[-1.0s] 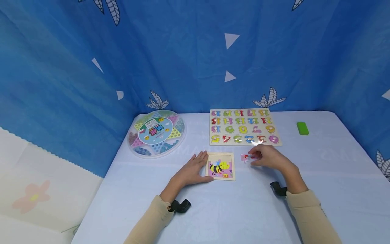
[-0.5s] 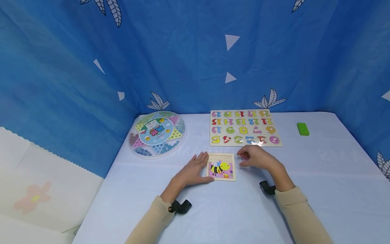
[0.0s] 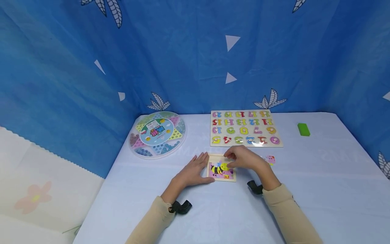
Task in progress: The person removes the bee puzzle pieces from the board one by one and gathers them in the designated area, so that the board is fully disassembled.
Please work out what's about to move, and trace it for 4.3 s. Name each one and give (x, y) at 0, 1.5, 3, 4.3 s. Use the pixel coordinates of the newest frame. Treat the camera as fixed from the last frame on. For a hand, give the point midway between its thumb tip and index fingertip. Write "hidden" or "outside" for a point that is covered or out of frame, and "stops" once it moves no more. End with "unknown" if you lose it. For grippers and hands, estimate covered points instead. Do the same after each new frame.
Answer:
pink puzzle piece with bee tail and wing: (213, 167) (214, 165) (216, 164) (222, 164)
right hand: (225, 164) (212, 168) (214, 167) (223, 168)

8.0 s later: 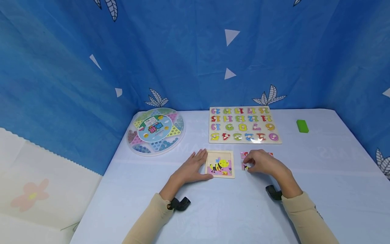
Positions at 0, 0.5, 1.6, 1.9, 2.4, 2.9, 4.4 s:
right hand: (246, 171) (246, 169) (238, 169) (234, 168) (224, 167) (219, 165) (219, 164)

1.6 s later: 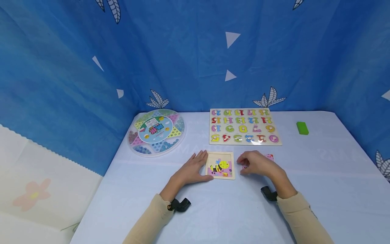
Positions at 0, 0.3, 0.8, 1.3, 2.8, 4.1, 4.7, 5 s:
right hand: (239, 170) (234, 169) (225, 168) (219, 166) stops

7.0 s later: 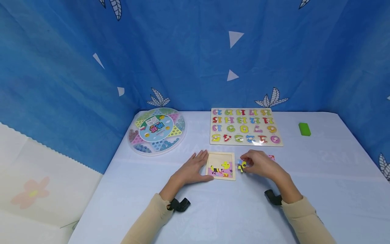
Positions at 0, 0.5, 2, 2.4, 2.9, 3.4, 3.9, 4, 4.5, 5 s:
puzzle piece with striped bee body: (242, 166) (249, 166) (260, 169) (261, 170) (261, 169) (260, 170) (260, 170) (260, 170) hidden hidden
right hand: (243, 167) (250, 168) (262, 172) (262, 171) (262, 171) (262, 172) (261, 172) (260, 172) (254, 171) (246, 169)

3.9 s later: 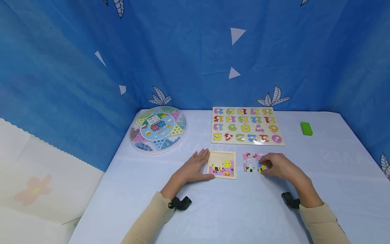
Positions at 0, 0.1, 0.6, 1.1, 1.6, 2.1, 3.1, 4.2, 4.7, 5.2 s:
puzzle piece with yellow bee face: (229, 165) (229, 165) (229, 165) (229, 165) (229, 165) (229, 165) (229, 164) (230, 165) (239, 164) (247, 167)
right hand: (262, 172) (261, 171) (255, 170) (247, 168) (238, 168) (229, 168) (229, 168) (231, 168) (240, 168) (249, 171)

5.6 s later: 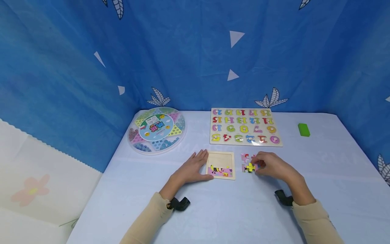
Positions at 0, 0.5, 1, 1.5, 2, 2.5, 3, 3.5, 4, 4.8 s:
puzzle piece with yellow bee face: (252, 167) (263, 170) (271, 170) stops
right hand: (254, 171) (266, 174) (273, 173) (275, 173) (274, 174) (274, 173) (269, 171) (252, 170) (234, 169) (213, 172)

